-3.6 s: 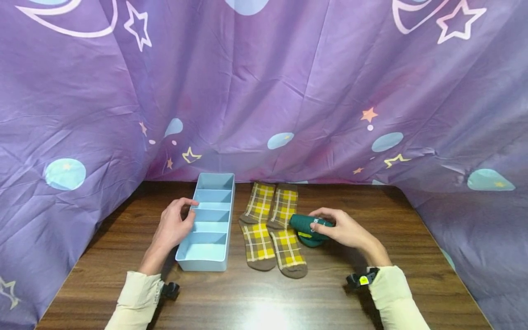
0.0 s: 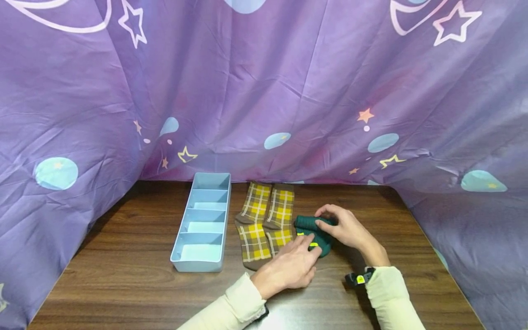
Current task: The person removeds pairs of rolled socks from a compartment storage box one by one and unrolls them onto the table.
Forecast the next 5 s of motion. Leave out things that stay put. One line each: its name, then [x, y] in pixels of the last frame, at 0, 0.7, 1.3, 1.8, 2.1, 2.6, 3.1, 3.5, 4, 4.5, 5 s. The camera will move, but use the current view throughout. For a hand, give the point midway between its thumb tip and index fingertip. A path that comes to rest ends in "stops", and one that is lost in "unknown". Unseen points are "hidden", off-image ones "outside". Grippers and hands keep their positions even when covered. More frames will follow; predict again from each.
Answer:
left hand: [323, 257] [323, 259] [323, 262] [324, 266] stops
right hand: [322, 218] [322, 221] [323, 217] [322, 219] [323, 217] [327, 211] [326, 212] [328, 213] [327, 212] stops

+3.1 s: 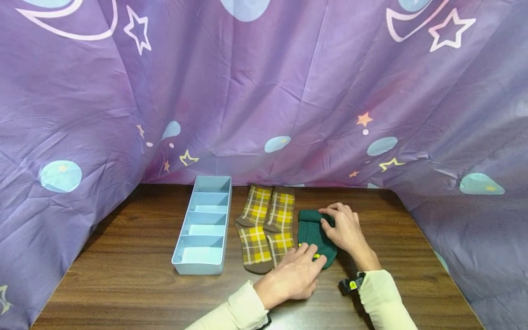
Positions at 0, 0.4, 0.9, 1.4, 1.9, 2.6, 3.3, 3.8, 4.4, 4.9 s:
right hand: [326, 215] [329, 216] [327, 215] [327, 214] [327, 211] [320, 210] [323, 205] [319, 206] [328, 217] [330, 220]

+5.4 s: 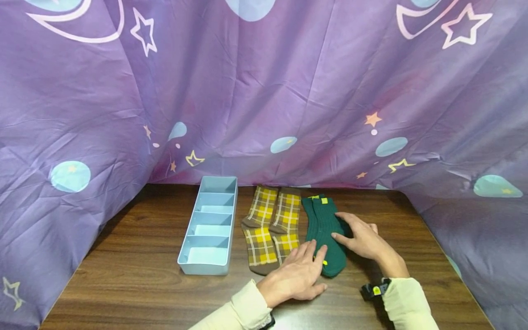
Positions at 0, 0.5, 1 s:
right hand: [339, 221] [346, 222] [355, 224]

